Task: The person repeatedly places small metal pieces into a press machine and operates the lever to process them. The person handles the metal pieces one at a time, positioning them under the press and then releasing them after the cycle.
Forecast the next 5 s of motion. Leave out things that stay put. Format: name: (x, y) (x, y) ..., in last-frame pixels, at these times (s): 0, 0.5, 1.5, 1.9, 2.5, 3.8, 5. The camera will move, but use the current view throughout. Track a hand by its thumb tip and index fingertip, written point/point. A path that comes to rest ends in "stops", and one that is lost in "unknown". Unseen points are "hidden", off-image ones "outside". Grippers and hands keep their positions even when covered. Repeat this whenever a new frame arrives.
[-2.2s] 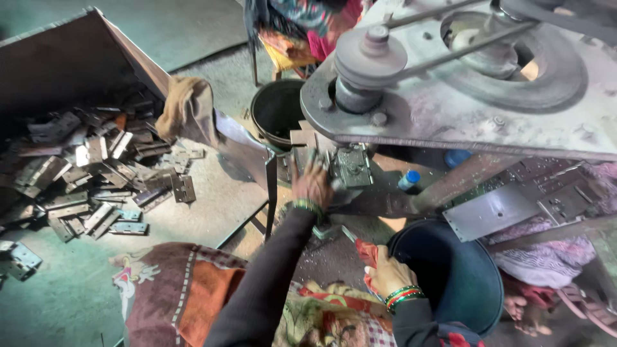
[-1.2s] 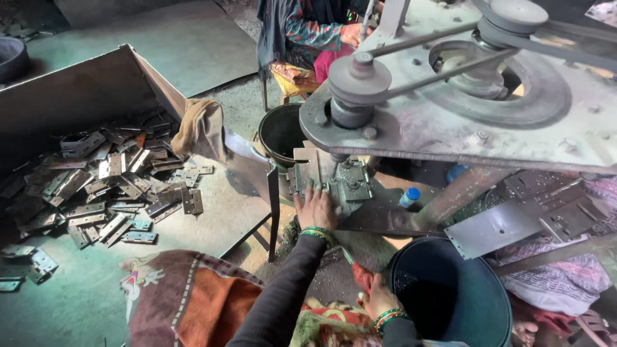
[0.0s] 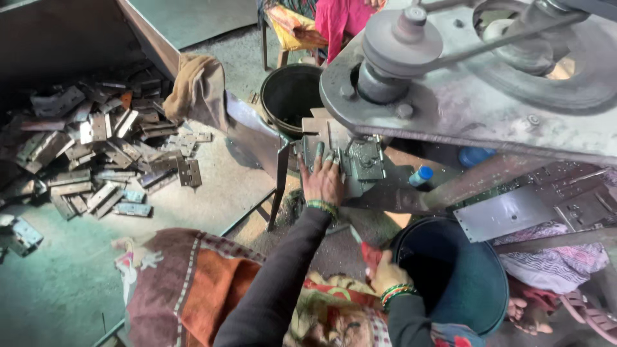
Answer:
press lever with red cloth-wrapped handle: (371, 255) (365, 256) (363, 267) (373, 249) (369, 251) (368, 258) (363, 249)
steel hinge: (331, 157) (328, 148) (327, 147) (335, 136) (335, 136) (335, 136) hidden
steel hinge: (189, 173) (189, 173) (189, 173) (189, 173) (194, 171) (335, 159) (327, 143)
left hand: (328, 174)/(332, 158) (327, 162)/(329, 152) (325, 159)/(326, 147) (279, 201)/(281, 193) (204, 167)/(189, 162) (344, 179)/(336, 160) (329, 163)/(331, 153)
right hand: (371, 269)/(386, 257) (370, 267)/(379, 255) (359, 279)/(374, 261) (365, 264)/(379, 245) (365, 264)/(378, 245) (367, 271)/(383, 260) (366, 269)/(377, 257)

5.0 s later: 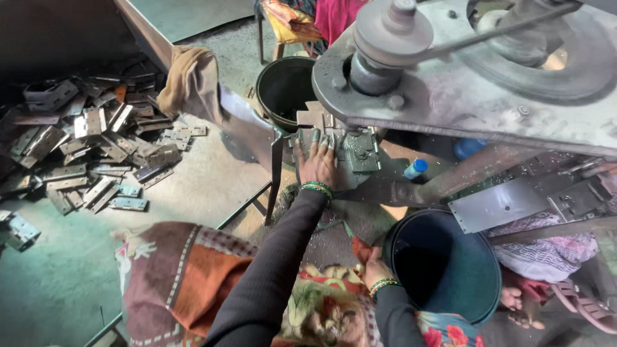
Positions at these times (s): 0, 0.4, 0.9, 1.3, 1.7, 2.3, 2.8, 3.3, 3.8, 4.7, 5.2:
press lever with red cloth-wrapped handle: (362, 251) (361, 261) (375, 246) (364, 252) (364, 250) (363, 248) (363, 260) (363, 252) (364, 257) (369, 253) (370, 253)
steel hinge: (353, 193) (353, 193) (353, 193) (359, 184) (351, 168) (339, 150) (334, 161) (337, 142) (334, 136) hidden hidden
left hand: (329, 164)/(331, 155) (333, 153)/(335, 142) (348, 194)/(343, 167) (341, 178)/(343, 172) (348, 189)/(345, 172) (340, 171)/(333, 154) (332, 180)/(335, 164) (327, 164)/(333, 146) (329, 153)/(332, 141) (308, 198)/(309, 181) (121, 195)/(120, 182)
right hand: (364, 270)/(375, 259) (368, 276)/(376, 260) (373, 263)/(390, 251) (362, 265)/(377, 250) (362, 265)/(375, 250) (363, 272)/(377, 256) (358, 272)/(378, 256) (361, 268)/(378, 255) (362, 269)/(378, 255) (356, 265)/(371, 250) unknown

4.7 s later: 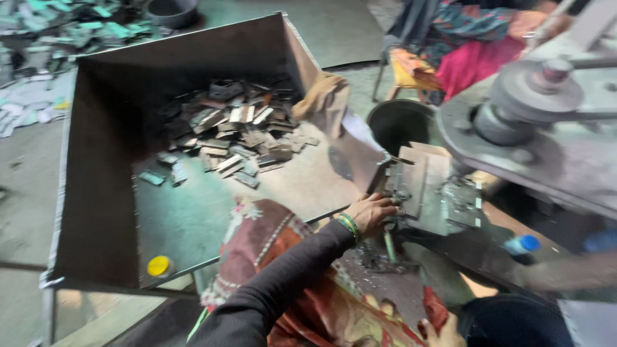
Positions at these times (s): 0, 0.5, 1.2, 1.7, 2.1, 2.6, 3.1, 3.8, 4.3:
press lever with red cloth-wrapped handle: (434, 308) (434, 308) (435, 308) (434, 303) (438, 308) (451, 304) (436, 313) (448, 302) (440, 308)
steel hinge: hidden (225, 159) (289, 170) (317, 174) (434, 207) (432, 203) (431, 197) (434, 187) (435, 181)
left hand: (388, 225)/(394, 210) (238, 171)/(241, 162) (291, 180)/(290, 173) (323, 183)/(317, 172) (426, 223)/(434, 205) (428, 226)/(429, 206) (435, 218)/(433, 197) (425, 208)/(431, 193) (423, 200)/(432, 183)

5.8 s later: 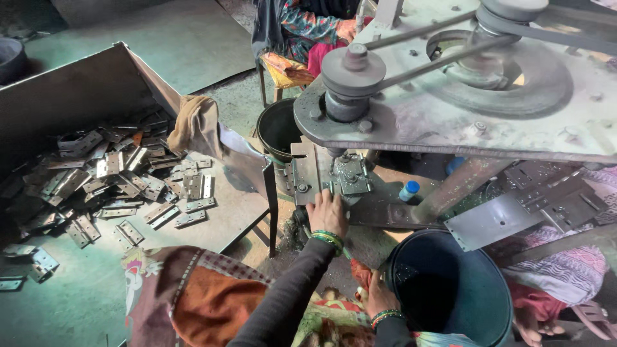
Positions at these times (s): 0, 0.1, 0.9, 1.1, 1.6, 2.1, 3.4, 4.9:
press lever with red cloth-wrapped handle: (362, 273) (365, 272) (372, 262) (367, 279) (369, 279) (373, 269) (369, 274) (366, 276)
steel hinge: (330, 189) (331, 189) (323, 170) (322, 172) (322, 168) (325, 159) stops
steel hinge: (162, 215) (162, 215) (162, 215) (162, 215) (162, 215) (162, 215) (188, 214) (209, 213)
narrow folded steel hinge: (191, 219) (191, 219) (191, 219) (191, 219) (191, 219) (191, 219) (209, 213) (225, 220)
left hand: (340, 212)/(337, 198) (334, 213)/(334, 200) (325, 193)/(326, 179) (324, 190)/(326, 178) (324, 179)/(325, 170) (302, 216)/(304, 208) (209, 215)/(202, 206) (217, 217)/(211, 213)
right hand: (362, 288)/(376, 272) (364, 289)/(379, 273) (372, 286)/(388, 273) (365, 288)/(381, 276) (366, 291)/(381, 277) (373, 285)/(385, 267) (366, 287)/(381, 269) (364, 288)/(379, 271)

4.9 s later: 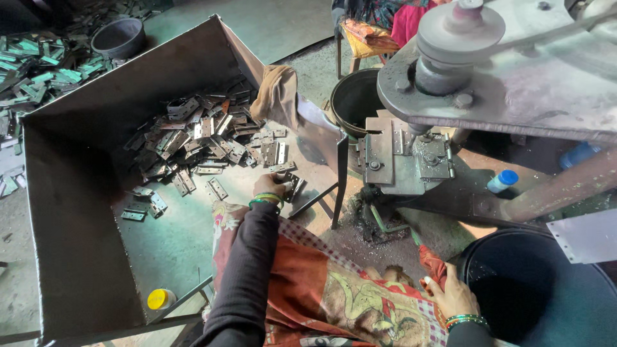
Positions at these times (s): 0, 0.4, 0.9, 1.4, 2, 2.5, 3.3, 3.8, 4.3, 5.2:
press lever with red cloth-wrapped handle: (433, 267) (434, 264) (435, 263) (440, 265) (438, 268) (437, 258) (446, 257) (445, 258) (449, 258) (437, 275)
steel hinge: (281, 179) (285, 180) (408, 185) (413, 170) (403, 158) (404, 147) (405, 157) stops
left hand: (286, 185)/(281, 180) (290, 185)/(284, 179) (391, 183)/(399, 177) (425, 188)/(406, 171) (407, 181)/(407, 162) (409, 177)/(405, 159) (403, 181)/(407, 163) (410, 183)/(406, 171) (403, 179)/(406, 167) (409, 178)/(408, 166)
right hand: (428, 279)/(448, 264) (428, 278)/(449, 264) (430, 278)/(449, 264) (436, 281)/(459, 272) (435, 286)/(455, 271) (435, 282)/(455, 268) (443, 280)/(466, 267) (444, 279)/(467, 269) (448, 283)/(470, 273) (432, 287)/(455, 272)

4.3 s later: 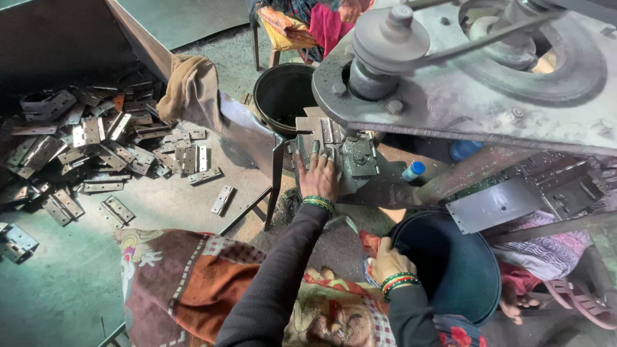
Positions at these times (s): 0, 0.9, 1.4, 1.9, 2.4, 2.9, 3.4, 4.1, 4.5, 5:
press lever with red cloth-wrapped handle: (370, 243) (361, 259) (361, 257) (360, 257) (369, 246) (358, 249) (363, 246) (367, 241) (368, 257) (361, 242)
steel hinge: (330, 156) (327, 159) (327, 145) (326, 138) hidden hidden hidden hidden hidden hidden
steel hinge: (350, 188) (350, 188) (350, 188) (350, 188) (350, 188) (340, 164) (335, 164) (330, 159) (333, 164) (329, 138)
left hand: (327, 176)/(328, 165) (333, 175)/(331, 164) (329, 162)/(329, 156) (323, 153)/(326, 143) (338, 190)/(334, 165) (332, 171)/(332, 164) (334, 180)/(329, 166) (329, 173)/(329, 159) (330, 176)/(331, 161) (328, 157)/(329, 148)
right hand: (371, 265)/(387, 253) (358, 271)/(376, 254) (365, 267)/(376, 254) (358, 274)/(373, 254) (369, 263)/(384, 249) (357, 263)/(369, 250) (362, 262)/(379, 250) (367, 260)/(384, 249) (364, 266)/(382, 251) (361, 261)/(376, 249)

